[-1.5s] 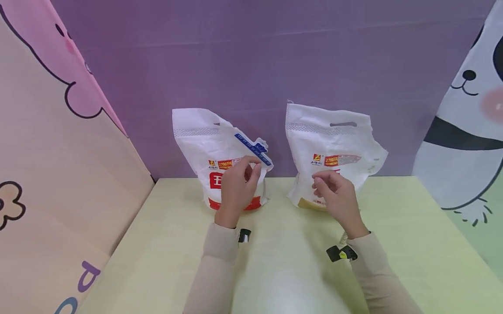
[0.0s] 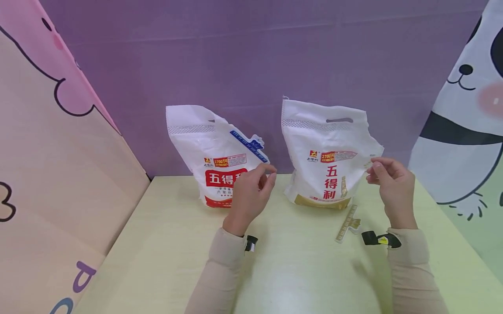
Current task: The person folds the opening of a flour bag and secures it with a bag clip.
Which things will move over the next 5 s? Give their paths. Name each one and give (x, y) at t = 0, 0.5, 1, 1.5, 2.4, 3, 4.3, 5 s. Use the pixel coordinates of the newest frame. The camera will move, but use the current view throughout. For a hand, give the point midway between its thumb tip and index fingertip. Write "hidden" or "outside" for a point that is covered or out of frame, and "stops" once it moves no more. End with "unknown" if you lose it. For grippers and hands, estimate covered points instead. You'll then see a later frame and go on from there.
left hand: (269, 173) (293, 179) (313, 164) (335, 135) (347, 111) (346, 114) (349, 124) (341, 121)
right hand: (362, 161) (371, 159) (372, 158) (368, 157) (367, 152) (362, 154) (372, 153) (364, 155)

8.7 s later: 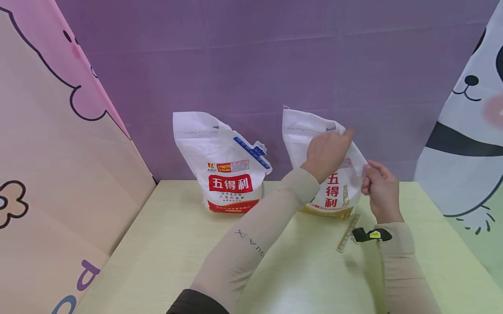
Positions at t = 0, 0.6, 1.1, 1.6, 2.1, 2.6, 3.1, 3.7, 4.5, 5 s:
right hand: (355, 163) (355, 166) (357, 169) (359, 171) (360, 171) (360, 172) (361, 174) (365, 184) (353, 218) (349, 232)

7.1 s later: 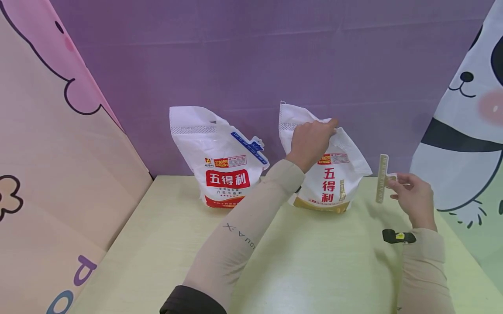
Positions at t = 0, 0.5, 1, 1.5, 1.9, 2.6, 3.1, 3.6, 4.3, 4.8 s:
gold and white bag clip: (384, 179) (387, 171) (385, 166) (376, 159) (372, 152) (362, 151) (357, 152) stops
left hand: (325, 132) (326, 132) (326, 132) (326, 132) (327, 132) (327, 132) (327, 132) (326, 132) (324, 132) (325, 145)
right hand: (380, 178) (386, 171) (384, 167) (377, 159) (373, 151) (362, 147) (356, 148) (355, 149) (353, 149) (361, 156)

